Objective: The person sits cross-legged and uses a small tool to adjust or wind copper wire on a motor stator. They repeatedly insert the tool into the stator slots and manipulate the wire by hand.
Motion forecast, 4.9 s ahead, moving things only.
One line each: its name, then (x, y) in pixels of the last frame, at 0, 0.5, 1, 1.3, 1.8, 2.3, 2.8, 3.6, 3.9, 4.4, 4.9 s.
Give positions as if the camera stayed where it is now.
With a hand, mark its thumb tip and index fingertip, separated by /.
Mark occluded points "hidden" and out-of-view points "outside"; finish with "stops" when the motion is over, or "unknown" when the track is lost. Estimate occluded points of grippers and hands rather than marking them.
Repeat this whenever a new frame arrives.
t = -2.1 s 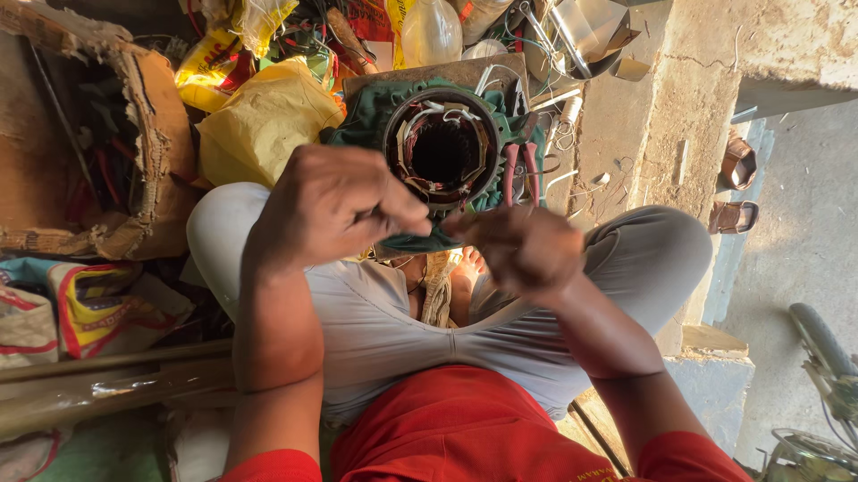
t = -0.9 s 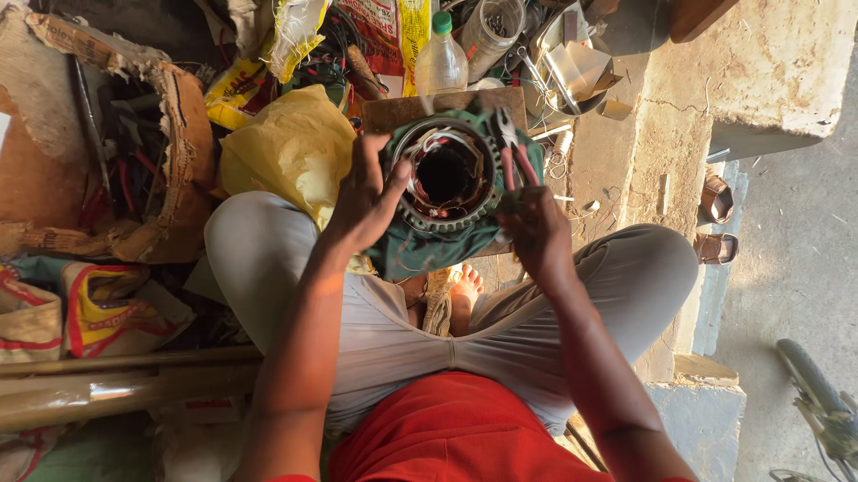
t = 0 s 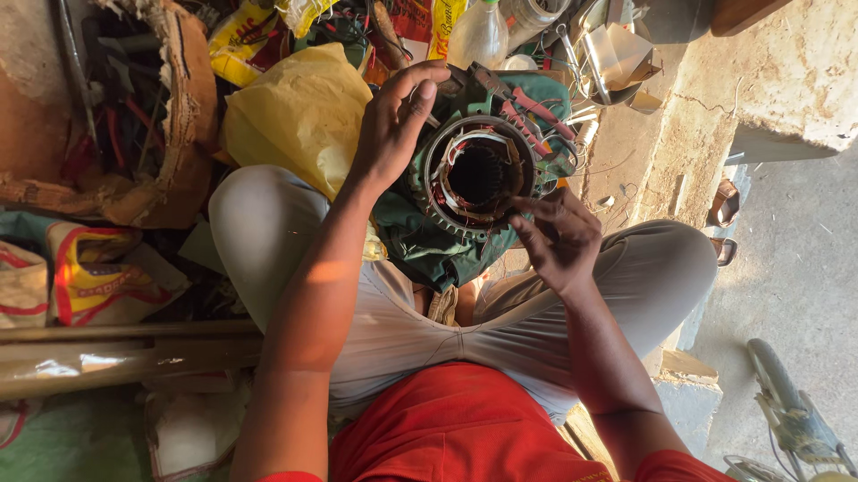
green motor stator with copper windings: (479, 174) (477, 171) (481, 171) (474, 181) (472, 191) stops
dark green cloth: (442, 249) (442, 249) (442, 249) (454, 254) (487, 268) stops
pink-handled pliers: (517, 104) (517, 104) (517, 104) (514, 117) (475, 114) stops
left hand: (428, 86)/(442, 72) (436, 89)/(441, 107) (424, 87)/(444, 108) (401, 106)/(414, 91) (476, 186)/(473, 177) (519, 196)/(519, 173) (512, 196)/(490, 174) (514, 201)/(490, 190) stops
right hand: (511, 215)/(520, 195) (539, 205)/(540, 209) (618, 202)/(613, 177) (580, 197)/(577, 137) (553, 194)/(561, 172) (534, 192)/(539, 185) (519, 206)/(523, 200) (520, 218)/(521, 220) (543, 202)/(548, 199) (540, 204)/(542, 204) (579, 215)/(569, 220)

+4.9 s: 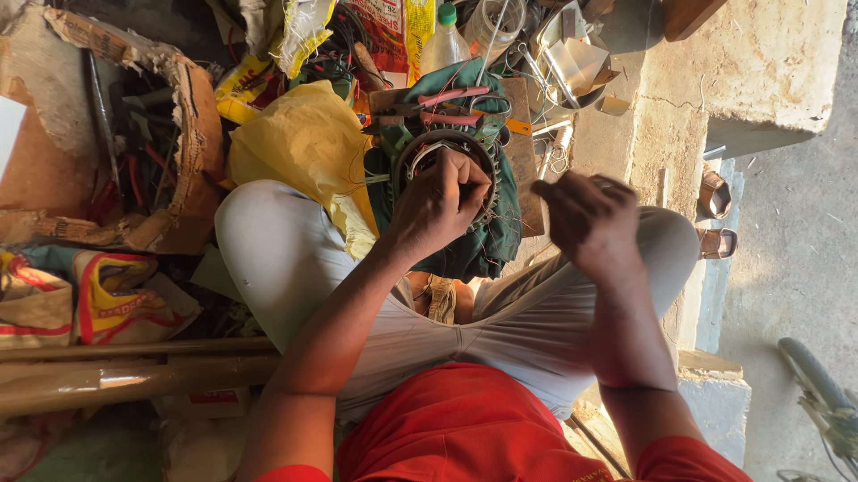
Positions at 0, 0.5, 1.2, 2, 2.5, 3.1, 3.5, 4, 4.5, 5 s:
left hand: (485, 182)/(460, 174) (486, 182)/(458, 172) (424, 161)/(391, 154) (420, 165)/(388, 154) (416, 163)/(385, 150) (454, 160)/(454, 138) (482, 141)/(485, 127) (465, 138)/(451, 121) (478, 160)/(482, 112) (489, 179)/(491, 94)
right hand: (543, 185)/(532, 189) (643, 177)/(647, 178) (520, 174)/(518, 177) (650, 366)/(679, 370) (617, 384)/(662, 378) (568, 329)/(623, 309) (483, 172)/(486, 160) (519, 154)/(521, 156) (563, 111)/(562, 100) (506, 139)/(515, 124)

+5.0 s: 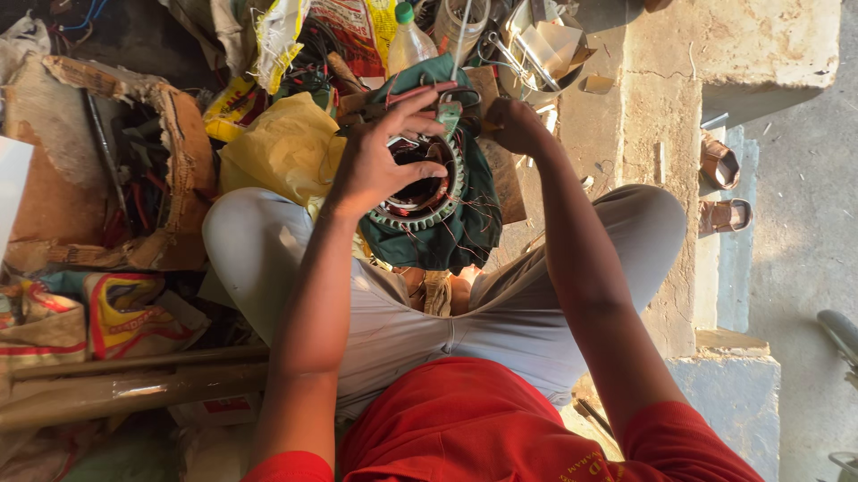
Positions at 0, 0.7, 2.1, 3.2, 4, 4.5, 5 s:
orange utility knife: (485, 120) (507, 154) (530, 143) (483, 162) (485, 179) (498, 206) (483, 254)
left hand: (447, 175)/(435, 92) (441, 146)/(416, 112) (443, 148)/(444, 140) (448, 151)/(454, 127) (450, 177)/(439, 158) (451, 176)/(434, 157) (447, 176)/(430, 159)
right hand: (482, 134)/(489, 119) (537, 170)/(520, 160) (533, 156)/(509, 137) (461, 176)/(469, 152) (462, 188)/(464, 166) (477, 209)/(482, 187) (458, 187)/(462, 172)

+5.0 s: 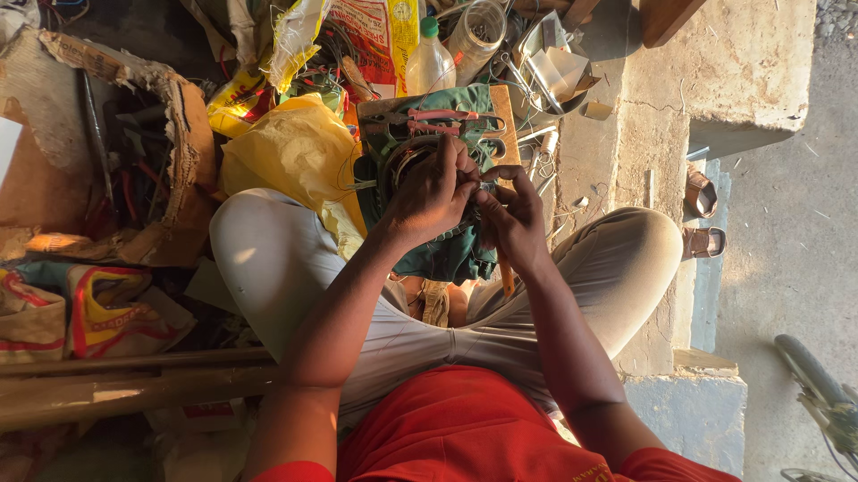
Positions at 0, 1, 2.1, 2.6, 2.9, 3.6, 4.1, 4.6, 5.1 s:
orange utility knife: (503, 261) hidden hidden (498, 253) (497, 257) (500, 245) (494, 262) (592, 219) (560, 184)
right hand: (481, 194)/(484, 180) (566, 178)/(567, 156) (613, 241)/(628, 224) (479, 193)/(485, 182) (486, 198)/(492, 183) (494, 221)/(499, 193) (486, 210)/(487, 191) (574, 227)/(581, 209) (484, 203)/(486, 176)

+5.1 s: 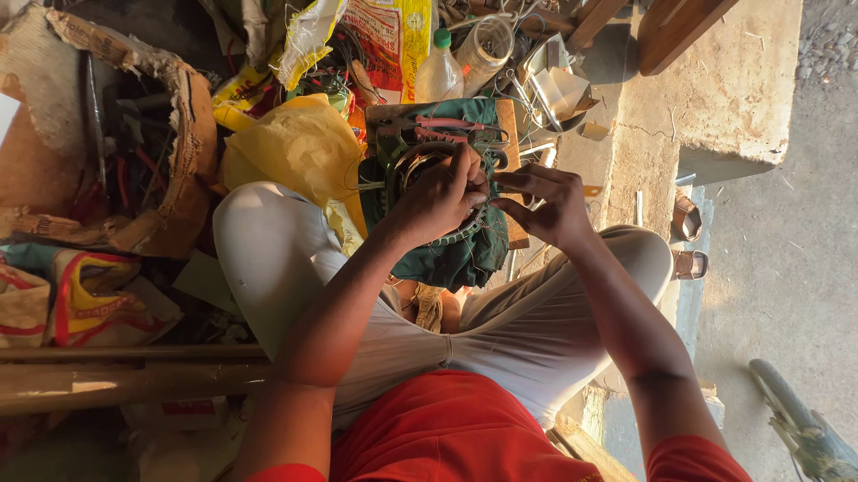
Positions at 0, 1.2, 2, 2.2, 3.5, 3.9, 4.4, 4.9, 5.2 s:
orange utility knife: (570, 191) (518, 277) (489, 281) (489, 286) (572, 197) (580, 187) (558, 227) (502, 268) (487, 277)
right hand: (493, 206)/(498, 179) (488, 218)/(495, 197) (482, 209)/(489, 198) (486, 206)/(491, 200) (493, 199)/(497, 175) (489, 210)/(491, 204) (537, 235)/(544, 212) (488, 207)/(491, 192) (490, 205)/(489, 188)

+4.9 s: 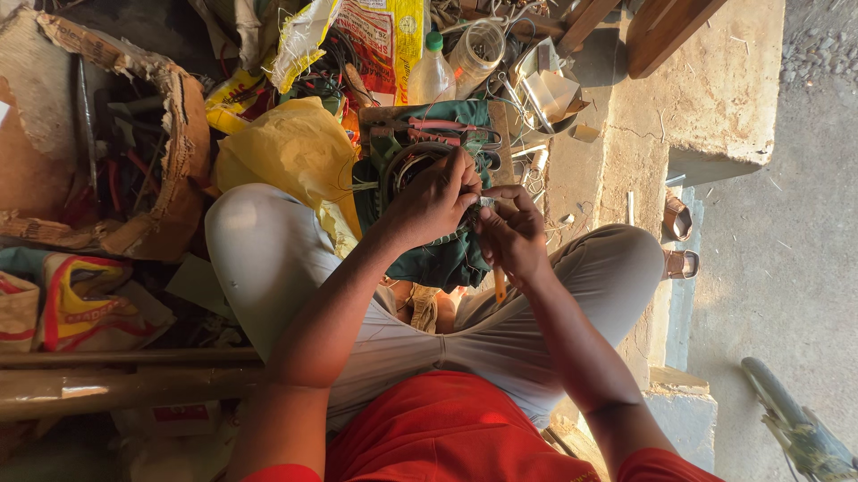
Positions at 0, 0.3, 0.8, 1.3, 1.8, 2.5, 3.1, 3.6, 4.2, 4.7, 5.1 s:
orange utility knife: (497, 270) (482, 280) (592, 226) (506, 236) (535, 226) (507, 260) (483, 291) (473, 276) (525, 244) (480, 265) (563, 229)
right hand: (483, 210)/(485, 195) (484, 208)/(483, 191) (604, 217)/(619, 200) (498, 215)/(490, 190) (480, 196)/(491, 182) (619, 232)/(652, 224) (475, 219)/(482, 196) (481, 213)/(481, 205) (519, 244)/(515, 223) (474, 211)/(483, 206) (554, 223)/(557, 218)

